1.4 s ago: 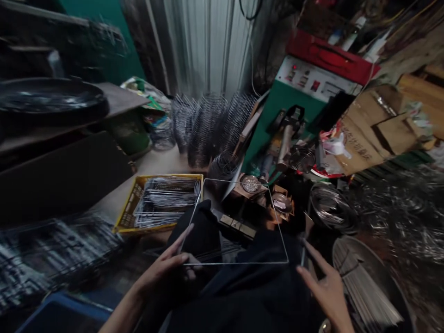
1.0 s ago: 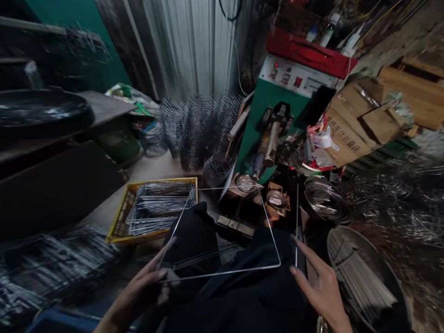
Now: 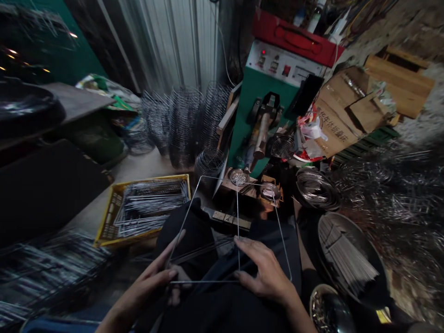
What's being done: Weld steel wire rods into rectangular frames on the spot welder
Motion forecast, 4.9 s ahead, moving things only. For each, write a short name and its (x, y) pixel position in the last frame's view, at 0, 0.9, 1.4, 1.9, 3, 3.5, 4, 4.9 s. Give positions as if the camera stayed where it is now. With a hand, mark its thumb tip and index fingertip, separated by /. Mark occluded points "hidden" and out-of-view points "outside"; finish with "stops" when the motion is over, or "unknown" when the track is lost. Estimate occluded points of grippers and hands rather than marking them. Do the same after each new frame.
rectangular steel wire frame: (230, 231) (237, 232) (241, 232) (241, 227) (241, 219) (244, 210) (248, 158) (246, 151)
straight steel rod: (238, 229) (225, 229) (229, 231) (247, 229) (249, 220) (249, 211) (251, 159) (248, 151)
left hand: (179, 269)/(178, 238) (188, 267)/(187, 237) (193, 265)/(192, 236) (193, 264)/(192, 234) (197, 258)/(196, 227) (202, 251)/(199, 221) (220, 180)/(215, 163) (219, 168)/(216, 155)
right hand: (238, 276)/(234, 241) (227, 283)/(224, 245) (236, 288)/(231, 249) (245, 285)/(241, 249) (248, 276)/(243, 243) (248, 262)/(245, 236) (252, 187)/(256, 174) (253, 173)/(256, 167)

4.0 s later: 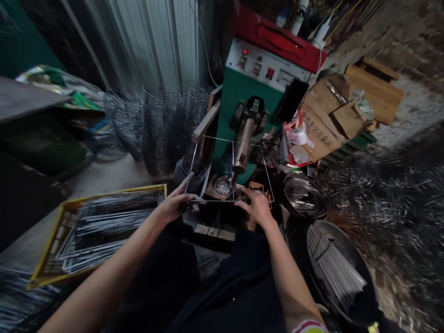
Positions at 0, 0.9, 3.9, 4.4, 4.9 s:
rectangular steel wire frame: (230, 169) (228, 161) (219, 216) (212, 217) (219, 210)
straight steel rod: (233, 170) (230, 160) hidden hidden hidden
left hand: (195, 198)/(191, 175) (195, 183)/(193, 165) (202, 224)/(205, 230) (198, 224)/(203, 229) (198, 221)/(200, 230)
right hand: (235, 203)/(240, 187) (237, 186)/(240, 178) unknown

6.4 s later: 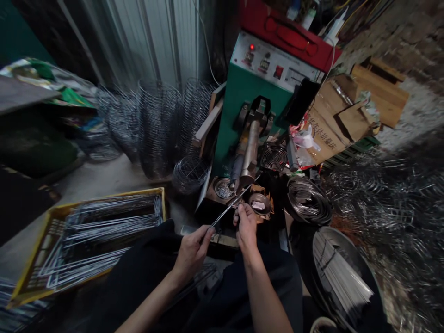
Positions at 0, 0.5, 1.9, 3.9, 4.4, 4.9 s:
rectangular steel wire frame: hidden hidden hidden (65, 226) (109, 235) (116, 230)
left hand: (213, 230)/(215, 235) (212, 229)/(214, 236) (218, 226)/(218, 236) outside/(15, 254) (60, 260)/(57, 261) (68, 259)/(69, 260)
right hand: (240, 203)/(238, 210) (240, 202)/(238, 209) (243, 199)/(242, 209) (274, 250)/(278, 249) (270, 247)/(276, 247) (273, 250)/(279, 249)

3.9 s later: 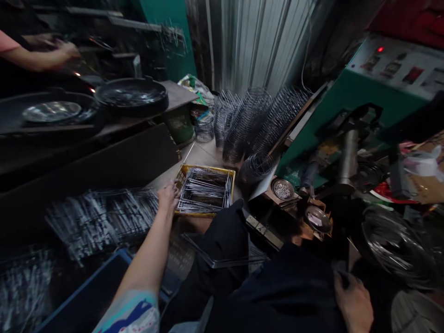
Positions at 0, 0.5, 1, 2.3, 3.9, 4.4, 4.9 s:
rectangular steel wire frame: (198, 176) (206, 191) (209, 189) (205, 189) hidden hidden (335, 252)
left hand: (175, 178)/(181, 182) (186, 194)/(184, 194) (189, 196)/(188, 196) (189, 193)/(186, 193) (263, 214)/(267, 219) (285, 227)/(287, 234) (266, 254)/(264, 239)
right hand: (336, 272)/(340, 275) (333, 265)/(338, 270) (336, 270)/(341, 274) (330, 264)/(333, 267) outside outside unknown

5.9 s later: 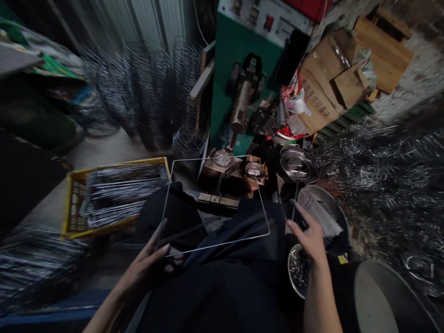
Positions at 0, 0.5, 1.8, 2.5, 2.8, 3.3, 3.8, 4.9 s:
rectangular steel wire frame: (215, 203) (212, 203) (222, 201) (225, 198) (225, 197) (225, 193) (226, 175) (224, 125)
straight steel rod: (295, 203) (251, 199) (227, 200) (231, 198) (231, 197) (230, 193) (230, 177) (227, 125)
left hand: (175, 248)/(165, 224) (172, 249)/(163, 223) (182, 238)/(175, 216) (183, 239)/(175, 215) (184, 238)/(175, 213) (185, 234)/(174, 212) (190, 213)/(180, 189) (197, 144)/(190, 133)
right hand: (289, 221)/(293, 203) (250, 235)/(246, 211) (226, 248)/(220, 220) (231, 250)/(225, 219) (232, 248)/(225, 218) (230, 244)/(224, 214) (229, 218)/(228, 194) (234, 150)/(236, 141)

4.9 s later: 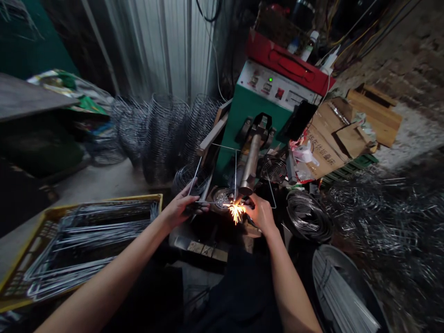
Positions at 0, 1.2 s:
right hand: (241, 205)/(245, 193) (320, 311)/(314, 299)

